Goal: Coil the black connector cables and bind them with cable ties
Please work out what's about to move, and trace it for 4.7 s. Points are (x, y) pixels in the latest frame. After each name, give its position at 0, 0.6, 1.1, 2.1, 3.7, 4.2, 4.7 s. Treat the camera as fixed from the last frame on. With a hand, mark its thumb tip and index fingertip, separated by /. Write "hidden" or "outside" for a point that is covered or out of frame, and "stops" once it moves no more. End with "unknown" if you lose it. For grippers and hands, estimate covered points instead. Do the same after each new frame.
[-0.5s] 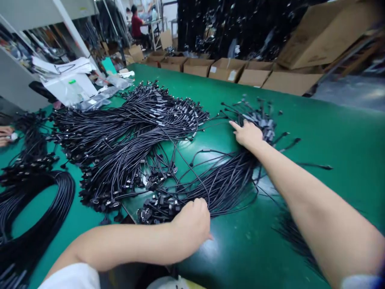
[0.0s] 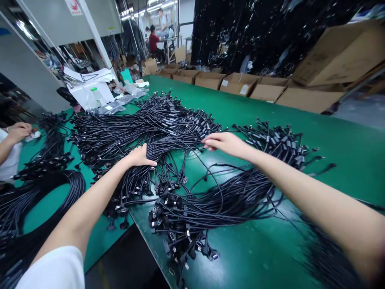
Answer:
bundle of black connector cables: (153, 150) (163, 141) (202, 181) (235, 176) stops
left hand: (154, 163)/(144, 144) (175, 146)/(172, 140) (221, 194)/(221, 183) (225, 206)/(227, 188) unknown
right hand: (205, 143)/(201, 145) (231, 183)/(226, 181) (216, 153)/(215, 160) (258, 172)/(263, 178) unknown

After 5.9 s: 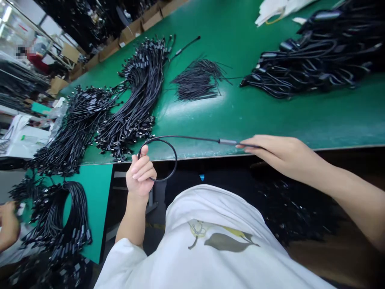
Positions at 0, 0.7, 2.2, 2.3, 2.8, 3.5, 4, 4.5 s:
black connector cable: (168, 144) (182, 146) (190, 149) (190, 148) (189, 146) (199, 151) (198, 152) hidden
left hand: (139, 152)/(144, 147) (173, 154)/(182, 157) (182, 146)/(191, 157) (180, 148)/(193, 152) (189, 153)/(193, 158) (198, 156)/(209, 164) (194, 153)/(194, 154) (205, 158)/(203, 168)
right hand: (247, 147)/(237, 145) (188, 144)/(190, 138) (202, 118)/(202, 137) (203, 117)/(202, 137) (192, 129)/(183, 132) (187, 129)/(193, 131) (198, 154)/(205, 154) (203, 158)/(211, 160)

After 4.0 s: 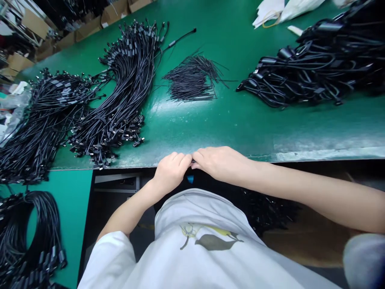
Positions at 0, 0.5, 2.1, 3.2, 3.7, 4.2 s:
black connector cable: (192, 162) hidden (185, 138) (193, 129) (197, 130) (193, 147)
left hand: (189, 164)/(187, 163) (201, 171)/(198, 181) (180, 144)/(186, 137) unknown
right hand: (193, 165)/(200, 164) (199, 169)/(207, 171) (186, 150)/(187, 153) (181, 149)/(186, 149) (192, 146)/(193, 146) (190, 146)/(193, 151)

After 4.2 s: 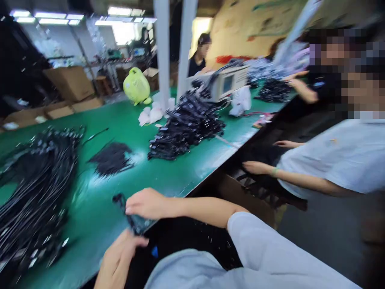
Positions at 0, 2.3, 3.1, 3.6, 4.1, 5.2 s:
black connector cable: hidden hidden outside (48, 197) (119, 219) (98, 225)
left hand: (138, 238)/(145, 235) (39, 221)/(36, 213) outside unknown
right hand: (125, 216)/(130, 219) (142, 166)/(132, 164) outside/(9, 146) unknown

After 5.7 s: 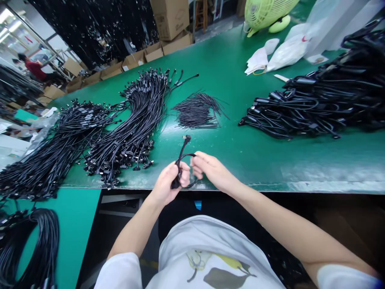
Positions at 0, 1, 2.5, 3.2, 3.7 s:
black connector cable: (183, 165) (200, 178) hidden (185, 163) (193, 163)
thin black cable tie: hidden hidden hidden (221, 118) (197, 169)
left hand: (179, 166)/(187, 170) (197, 179)/(208, 184) (205, 185)/(202, 191) (189, 163)/(192, 166) (192, 165)/(198, 161)
right hand: (195, 154)/(194, 161) (191, 154)/(192, 154) (203, 184)/(204, 185) (227, 115)/(231, 114) (202, 170)/(198, 170)

